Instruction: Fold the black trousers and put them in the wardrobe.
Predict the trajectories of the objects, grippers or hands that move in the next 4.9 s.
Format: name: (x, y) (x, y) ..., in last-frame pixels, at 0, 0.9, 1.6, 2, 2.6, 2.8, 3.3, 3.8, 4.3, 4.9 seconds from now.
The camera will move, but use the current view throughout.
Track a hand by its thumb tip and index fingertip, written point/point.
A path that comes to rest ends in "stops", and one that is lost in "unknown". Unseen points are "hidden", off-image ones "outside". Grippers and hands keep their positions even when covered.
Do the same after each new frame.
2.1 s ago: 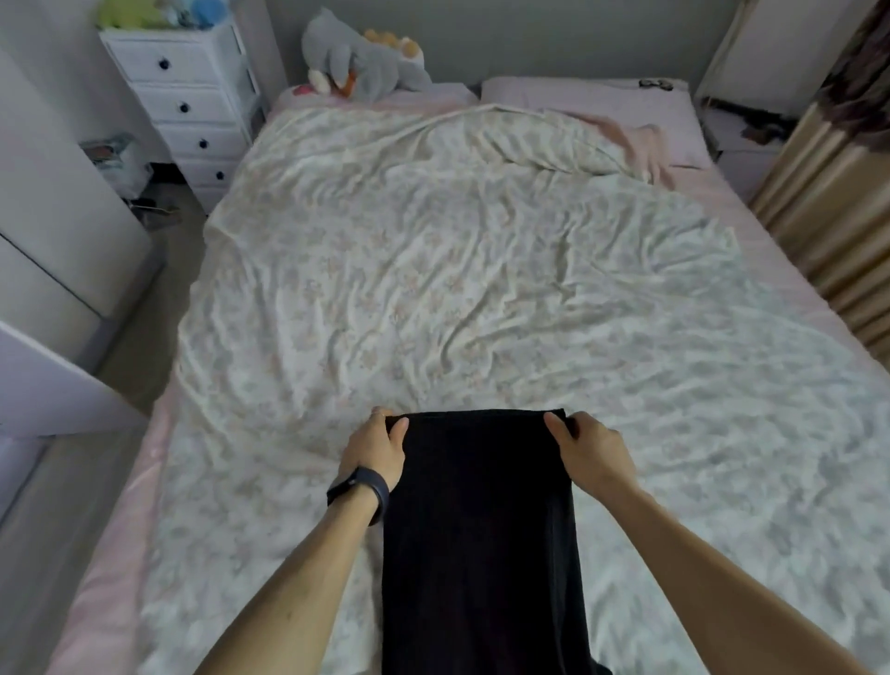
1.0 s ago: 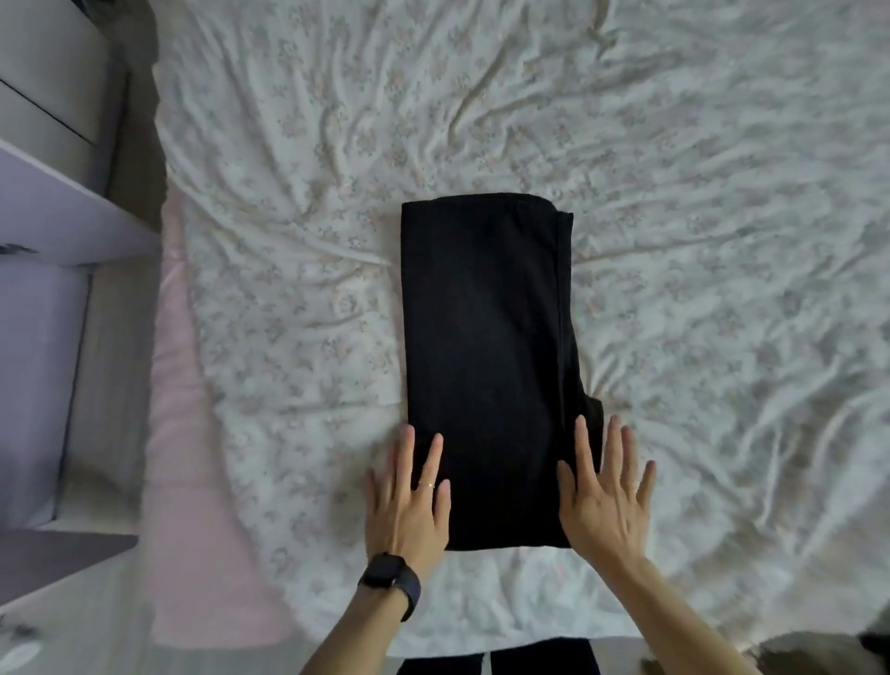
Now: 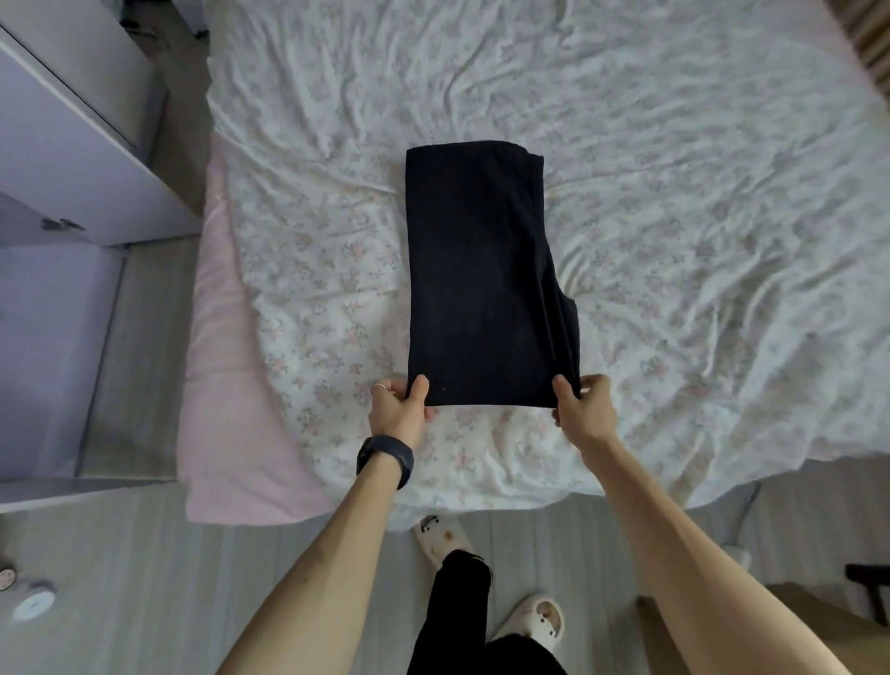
black trousers: (484, 278) (503, 345) (496, 337) (497, 340) (500, 342) (519, 347) (572, 232) hidden hidden hidden
left hand: (421, 377)/(408, 387) (421, 277)/(400, 310) (490, 310)/(496, 271) (511, 291)/(499, 280) (525, 297)/(508, 293) (531, 289)/(507, 287) (483, 211)/(443, 175) unknown
right hand: (560, 379)/(575, 389) (565, 285)/(576, 297) (502, 304)/(517, 273) (521, 320)/(556, 299) (518, 380)/(537, 407) (548, 387)/(572, 401) (656, 221)/(698, 181) unknown

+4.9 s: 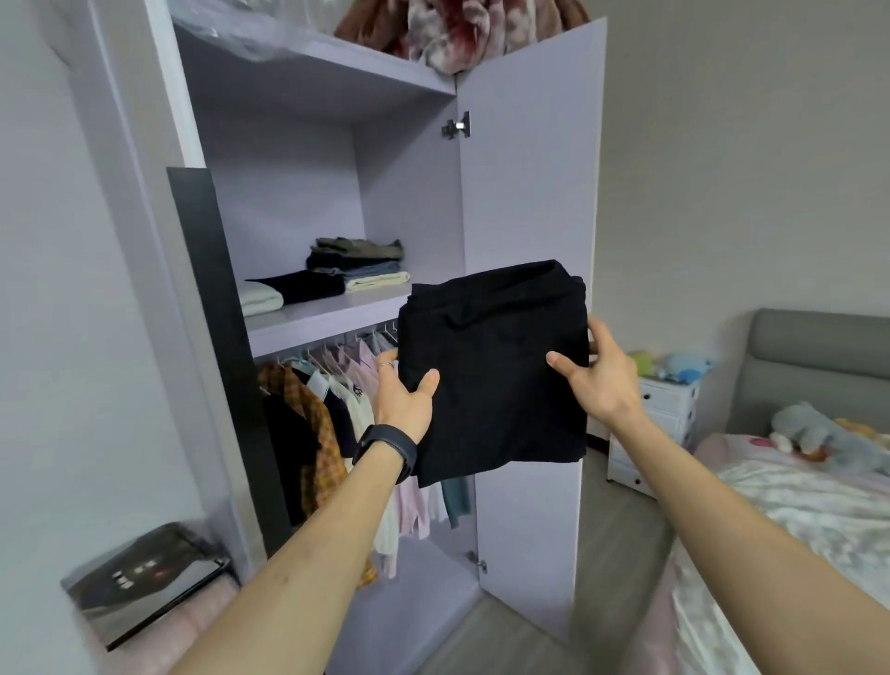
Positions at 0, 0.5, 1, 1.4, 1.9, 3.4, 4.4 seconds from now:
black trousers: (495, 372) (466, 301) (396, 246) (315, 257) (297, 272) (299, 283) (324, 270)
left hand: (432, 371)/(407, 354) (423, 303)/(407, 290) (357, 243)/(343, 236) (280, 235)/(277, 226) (279, 261)/(282, 257) (281, 275)/(266, 268) (346, 302)/(335, 301)
right hand: (551, 352)/(573, 314) (500, 291)/(513, 267) (417, 238)/(426, 224) (341, 260)/(352, 261) (313, 275)/(318, 278) (295, 267)/(293, 264) (382, 299)/(374, 290)

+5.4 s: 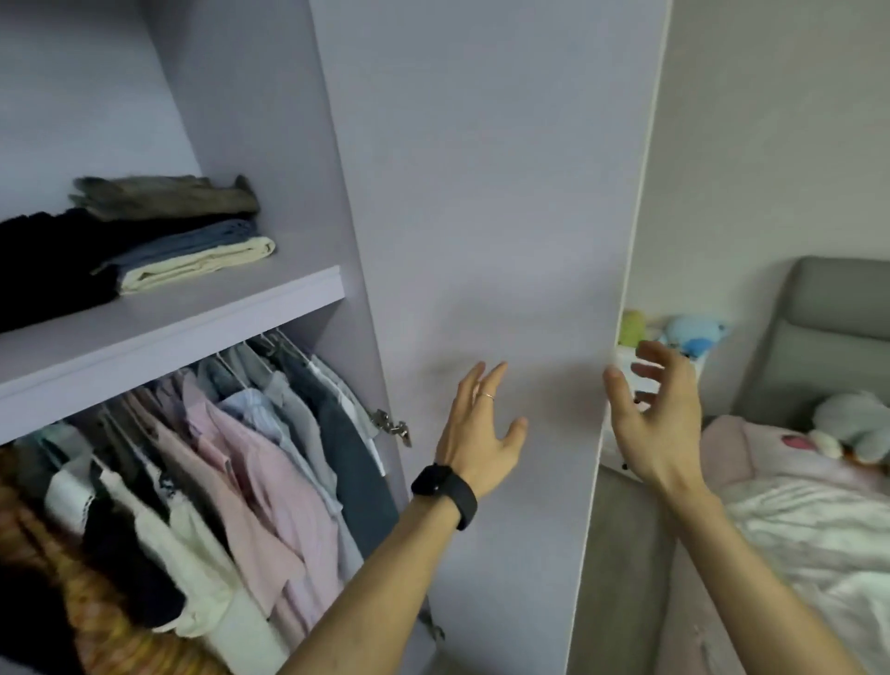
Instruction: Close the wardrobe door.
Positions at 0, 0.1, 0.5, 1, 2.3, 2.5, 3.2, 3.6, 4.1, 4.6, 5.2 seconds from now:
plain pale wardrobe door: (494, 320) (494, 320) (515, 255) (416, 393) (216, 263) (231, 267) (272, 222) stops
left hand: (519, 415)/(504, 360) (555, 393)/(537, 329) (582, 390)/(543, 313) (457, 495)/(407, 408) (132, 452)/(109, 424) (133, 458)/(117, 425) outside unknown
right hand: (610, 367)/(638, 345) (626, 328)/(646, 305) (628, 303)/(605, 349) (446, 433)/(433, 400) (199, 419)/(170, 369) (215, 420)/(180, 376) outside unknown

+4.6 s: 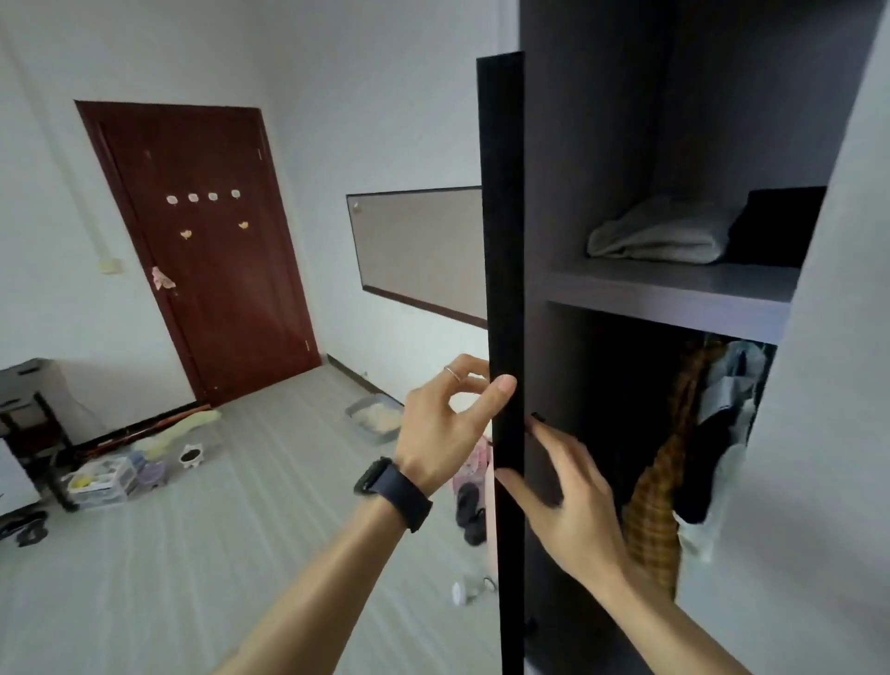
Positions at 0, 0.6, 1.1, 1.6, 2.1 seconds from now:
wardrobe door with black handle: (509, 327) (612, 252) (619, 249) (623, 238) (626, 219)
left hand: (511, 375)/(500, 379) (759, 358)/(730, 371) (796, 336)/(769, 350) (797, 332)/(769, 345) (755, 297)/(746, 238)
right hand: (503, 471)/(525, 414) (702, 442)/(735, 410) (770, 410)/(783, 387) (766, 394)/(817, 369) (830, 345)/(877, 297)

